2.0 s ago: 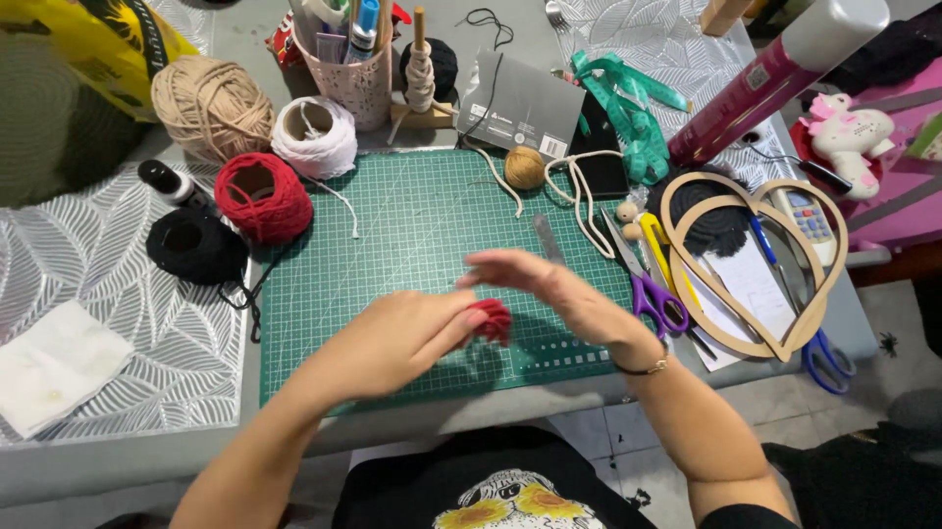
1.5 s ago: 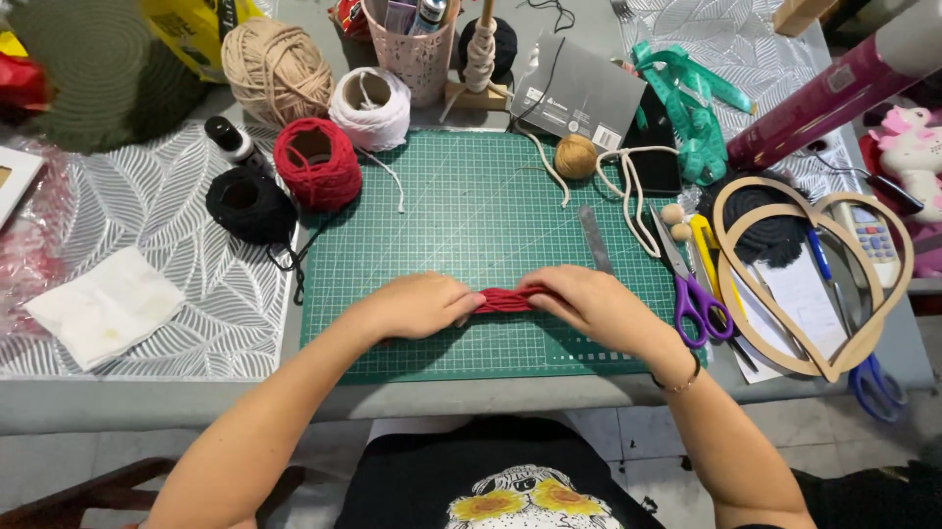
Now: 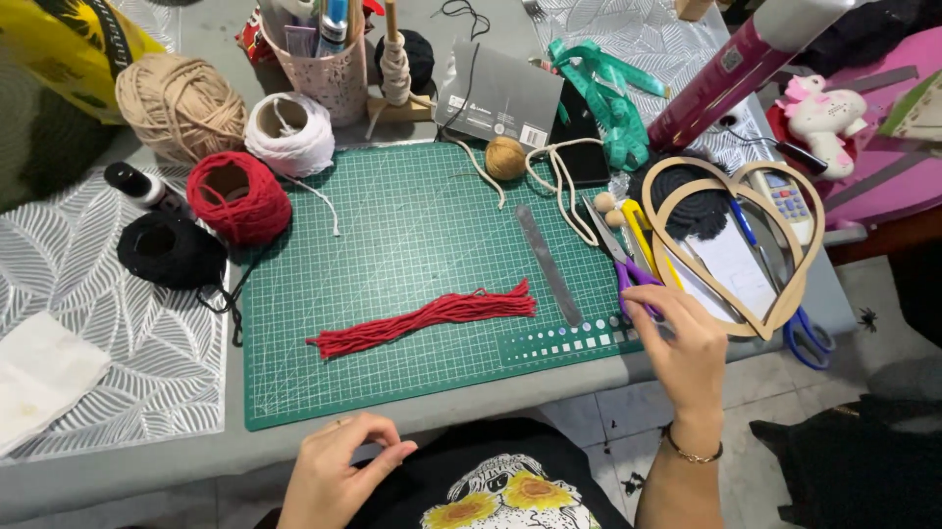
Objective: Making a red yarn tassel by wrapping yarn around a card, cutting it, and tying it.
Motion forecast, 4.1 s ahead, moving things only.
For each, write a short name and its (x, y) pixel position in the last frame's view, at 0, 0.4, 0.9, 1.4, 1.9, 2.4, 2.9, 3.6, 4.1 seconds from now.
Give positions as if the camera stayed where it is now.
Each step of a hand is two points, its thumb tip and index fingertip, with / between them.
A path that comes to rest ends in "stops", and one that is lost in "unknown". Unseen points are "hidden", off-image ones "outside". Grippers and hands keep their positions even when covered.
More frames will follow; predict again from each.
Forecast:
single red yarn strand: hidden hidden hidden hidden (219, 193) (171, 191) (123, 79) (303, 202) (336, 228)
left hand: (411, 444)/(395, 447) (415, 443)/(399, 446) (262, 325)/(240, 326) (258, 213)/(201, 199) (238, 202)/(236, 201) (144, 184)/(143, 180) (114, 86)/(123, 79) (299, 214)/(299, 212) (329, 239)/(328, 237)
right hand: (628, 302)/(625, 297) (605, 292)/(600, 286) (496, 287)/(492, 286) (478, 294)/(474, 296) (441, 291)/(434, 292) (271, 227)/(224, 181) (282, 231)/(262, 211) (347, 239)/(336, 234) (348, 222)/(349, 215)

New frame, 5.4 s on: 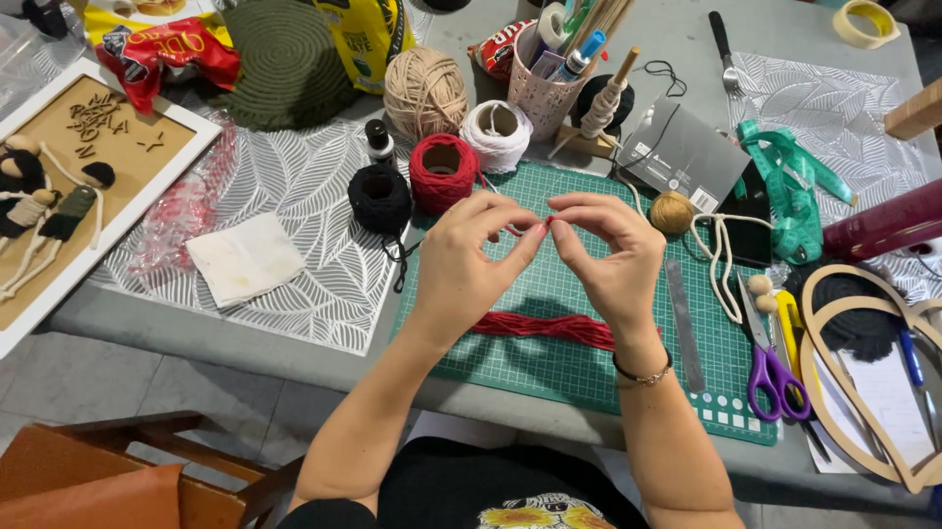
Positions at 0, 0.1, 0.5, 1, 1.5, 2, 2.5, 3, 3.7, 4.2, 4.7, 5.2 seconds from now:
single red yarn strand: (546, 222) (547, 222) (546, 219) (547, 219) (547, 218) (545, 217) (542, 218) (542, 216) (494, 189) (419, 250) stops
thin black string: (671, 115) (671, 115) (671, 115) (671, 115) (671, 115) (671, 115) (671, 115) (671, 115) (671, 115) (661, 124) (655, 138) (697, 135)
left hand: (541, 227)/(539, 227) (541, 228)/(540, 227) (542, 223)/(539, 219) (542, 221)/(540, 219) (543, 224)/(542, 221) (545, 220)/(545, 216) (539, 214)/(537, 209) (539, 220)/(542, 212) (491, 196)/(497, 190) (532, 253)/(531, 236) (612, 196)/(626, 157) (555, 187)/(549, 187)
right hand: (549, 222)/(554, 219) (552, 220)/(556, 222) (554, 212)/(556, 215) (557, 215)/(557, 216) (552, 219)/(554, 217) (557, 213)/(555, 216) (565, 211)/(559, 214) (551, 213)/(553, 212) (700, 169)/(685, 160) (615, 170)/(614, 164) (620, 173)/(627, 172) (851, 77)/(870, 85)

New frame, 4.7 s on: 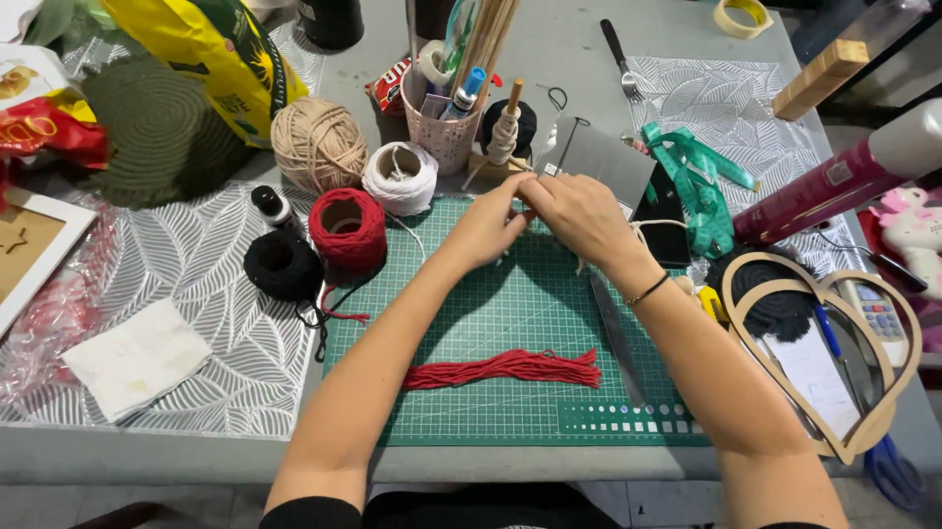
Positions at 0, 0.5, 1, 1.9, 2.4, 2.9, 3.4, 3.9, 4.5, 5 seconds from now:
bundle of red yarn strands: (496, 367) (496, 367) (496, 367) (496, 367) (496, 367) (507, 355) (517, 339) (538, 325) (523, 305) (522, 302)
thin black string: (556, 159) (592, 156) (566, 242) (563, 354) (479, 294) (439, 315) stops
left hand: (527, 219)/(534, 178) (473, 216)/(468, 216) (547, 241)/(553, 240) (554, 325)/(568, 300) (476, 274)/(469, 277) (506, 377)/(491, 335) (507, 349)/(497, 348) (528, 317)/(502, 340) (514, 254)/(574, 288) (509, 219)/(528, 265)
right hand: (531, 196)/(538, 195) (716, 89)/(734, 95) (585, 223)/(589, 224) (566, 305)/(565, 303) (559, 322)/(559, 312) (530, 372)/(534, 344) (534, 355)/(540, 338) (556, 337)/(541, 320) (546, 315)/(518, 320) (588, 319)/(529, 304)

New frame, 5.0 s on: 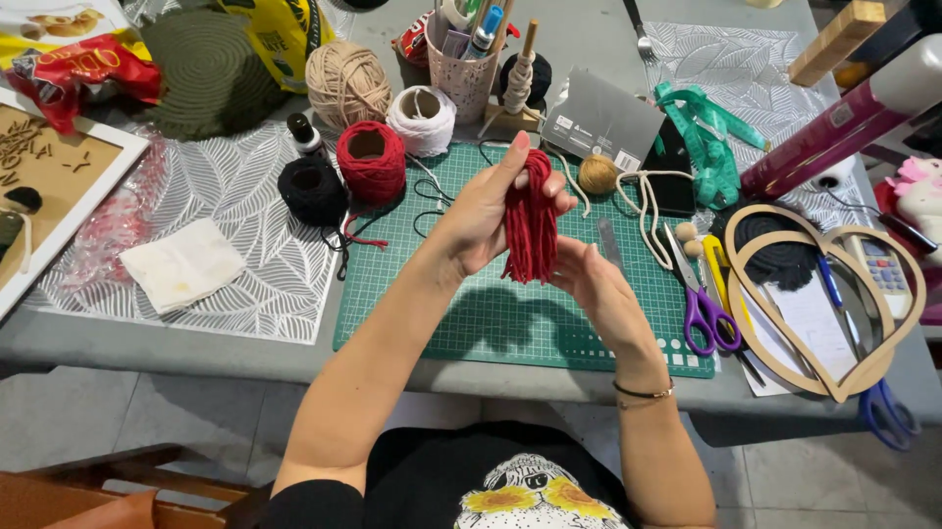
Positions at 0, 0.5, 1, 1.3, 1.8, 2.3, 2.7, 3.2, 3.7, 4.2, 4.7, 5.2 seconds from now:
bundle of red yarn strands: (531, 217) (421, 256) (449, 233) (456, 267) (432, 247) (477, 264) (495, 259) (498, 271) (504, 273) (513, 277) (530, 279) (506, 273)
thin black string: (442, 200) (442, 200) (477, 208) (478, 206) (468, 206) (428, 211) (433, 212) (426, 216) (429, 217) (434, 215) (445, 212) (446, 209)
left hand: (522, 137)/(538, 184) (427, 199)/(460, 242) (446, 217)/(446, 245) (460, 246)/(447, 276) (437, 205)/(443, 228) (495, 229)/(495, 256) (509, 227)/(496, 258) (517, 235)/(510, 266) (519, 240)/(522, 267) (523, 259)/(506, 289) (515, 257)/(495, 285) (509, 259)/(502, 254)
right hand: (593, 245)/(539, 237) (530, 219)/(531, 206) (534, 216)/(536, 204) (543, 180)/(548, 162) (584, 239)/(582, 211) (507, 278)/(498, 268) (533, 254)/(527, 248) (531, 249)/(522, 246) (531, 232)/(519, 227) (532, 242)/(522, 240) (527, 244)/(519, 240) (533, 257)/(522, 255)

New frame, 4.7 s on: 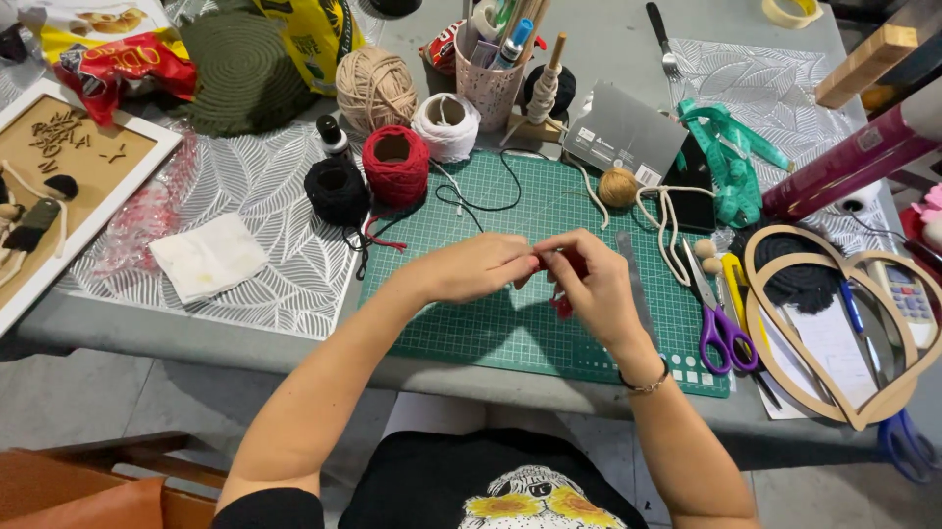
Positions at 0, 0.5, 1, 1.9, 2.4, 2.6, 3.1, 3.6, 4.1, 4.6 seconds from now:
bundle of red yarn strands: (552, 282) (528, 275) (552, 280) (559, 249) (571, 216) (563, 220) (541, 264) (544, 270) (542, 271) (554, 278)
thin black string: (481, 209) (482, 206) (481, 209) (455, 200) (498, 207) (493, 209) (507, 170) (479, 198) stops
left hand: (536, 260)/(514, 287) (528, 262)/(521, 257) (530, 252)/(539, 254) (572, 211)/(575, 210) (579, 158)/(580, 155) (570, 145)/(566, 159) (558, 234)/(556, 241) (558, 243)/(548, 250) (553, 241)/(546, 244) (553, 255)/(558, 253)
right hand: (547, 247)/(539, 244) (552, 261)/(542, 258) (556, 256)/(547, 252) (535, 276)/(545, 236) (571, 234)/(544, 261) (558, 247)/(541, 273) (577, 280)/(571, 227) (564, 253)/(582, 232) (562, 236)/(559, 239) (565, 245)/(565, 244)

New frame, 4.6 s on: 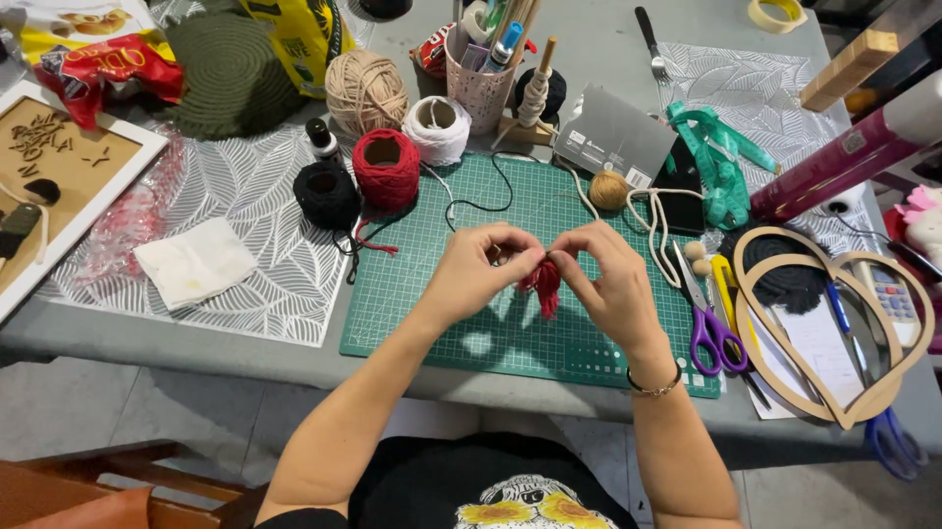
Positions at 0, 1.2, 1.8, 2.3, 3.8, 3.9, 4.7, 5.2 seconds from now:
bundle of red yarn strands: (543, 282) (542, 272) (560, 319) (543, 304) (537, 284) stops
thin black string: (471, 206) (468, 207) (467, 211) (467, 211) (468, 243) (467, 244) (468, 250) (467, 253)
purple-handled scissors: (708, 325) (708, 325) (708, 325) (708, 325) (708, 325) (708, 325) (750, 390) (577, 403)
left hand: (542, 259)/(546, 257) (522, 265)/(516, 276) (521, 262)/(523, 290) (522, 269)/(521, 292) (509, 326)/(503, 321) (504, 331)/(498, 324) (515, 330)/(509, 334) (518, 345)/(511, 344)
right hand: (554, 250)/(554, 249) (567, 254)/(564, 258) (578, 279)/(576, 284) (572, 275)/(569, 276) (593, 326)/(591, 322) (661, 333)/(663, 328) (763, 439)/(776, 394) (570, 427)/(590, 443)

